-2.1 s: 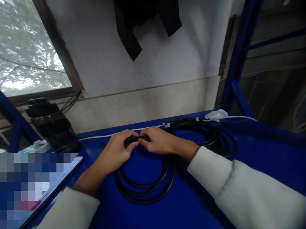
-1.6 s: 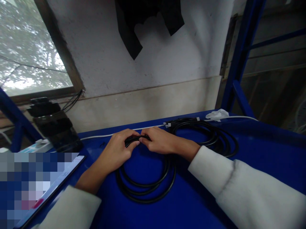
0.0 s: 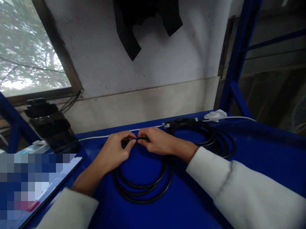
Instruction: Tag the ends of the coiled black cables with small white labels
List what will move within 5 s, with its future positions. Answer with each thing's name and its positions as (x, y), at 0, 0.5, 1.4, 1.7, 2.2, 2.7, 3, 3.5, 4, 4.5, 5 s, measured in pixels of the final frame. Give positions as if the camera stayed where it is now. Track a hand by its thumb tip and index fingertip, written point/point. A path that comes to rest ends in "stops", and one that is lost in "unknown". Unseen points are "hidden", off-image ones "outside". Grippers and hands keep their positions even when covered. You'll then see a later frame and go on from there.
thin black twist tie: hidden hidden hidden hidden (106, 141) (111, 136) (121, 133) (128, 133) (128, 134) (129, 134) (131, 132)
left hand: (136, 140)/(139, 140) (121, 137)/(122, 135) (109, 142)/(113, 140) (110, 143)/(113, 142) (111, 141)/(114, 140) (113, 138)/(114, 136) (122, 135)/(124, 133) (128, 134)/(129, 134) (131, 135)/(130, 134) (132, 134)/(132, 137) (131, 134)/(131, 135)
right hand: (140, 142)/(141, 143) (142, 143)/(141, 143) (145, 141)/(143, 138) (140, 139)/(141, 135) (139, 135)/(140, 134) (139, 133)/(139, 133) (134, 133)/(134, 132) (127, 139)/(127, 136) (124, 139)/(128, 136) (128, 141)/(129, 136) (131, 130)/(131, 127)

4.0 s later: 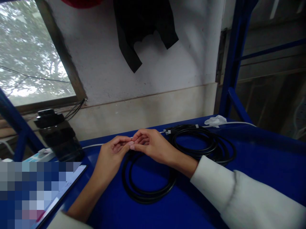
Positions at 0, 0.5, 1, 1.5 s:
right hand: (128, 147)/(131, 144) (131, 149)/(132, 144) (134, 138)/(134, 135) (129, 143)/(134, 135)

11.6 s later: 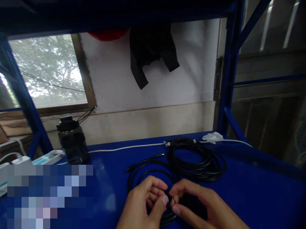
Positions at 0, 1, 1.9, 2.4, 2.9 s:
thin black twist tie: (170, 200) (173, 203) (175, 207) (172, 207) (172, 205)
left hand: (168, 196)/(168, 190) (170, 195)/(171, 193) (180, 212)/(178, 203) (177, 213)/(168, 204) (174, 211)/(175, 208)
right hand: (173, 205)/(170, 200) (174, 208)/(175, 207) (175, 206)/(176, 199) (174, 203)/(177, 211) (174, 203)/(177, 209)

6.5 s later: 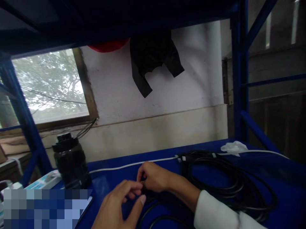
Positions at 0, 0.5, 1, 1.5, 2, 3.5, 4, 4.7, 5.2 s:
small coiled black cable: (165, 214) (165, 214) (165, 214) (165, 214) (165, 214) outside outside outside outside
thin black twist tie: (142, 183) (137, 185) (137, 175) (141, 182) (146, 187) (155, 193) stops
left hand: (142, 193)/(143, 188) (137, 186)/(137, 186) (139, 177)/(138, 179) (142, 179)/(143, 185) (146, 182)/(148, 189) (155, 199)/(158, 197) (159, 205)/(159, 198) (155, 198)/(158, 195) (153, 197)/(155, 195)
right hand: (140, 189)/(137, 188) (137, 191)/(136, 189) (137, 177)/(139, 177) (140, 186)/(143, 187) (146, 190)/(149, 192) (157, 195)/(154, 196) stops

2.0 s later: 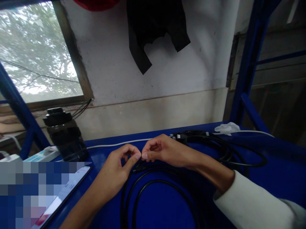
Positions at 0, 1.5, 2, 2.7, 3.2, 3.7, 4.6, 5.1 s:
small coiled black cable: (162, 197) (164, 198) (167, 203) (165, 205) (163, 207) (164, 209) (165, 213) (166, 213)
thin black twist tie: (142, 156) (150, 162) stops
left hand: (141, 153)/(143, 158) (149, 167)/(152, 165) (152, 171)/(153, 166) (150, 166)/(152, 163) (148, 165)/(150, 163) (149, 166)/(150, 163) (149, 165)/(151, 163) (148, 166)/(153, 164)
right hand: (141, 158)/(144, 160) (152, 163)/(149, 164) (151, 164)/(151, 165) (149, 163)/(152, 165) (151, 164)/(151, 164) stops

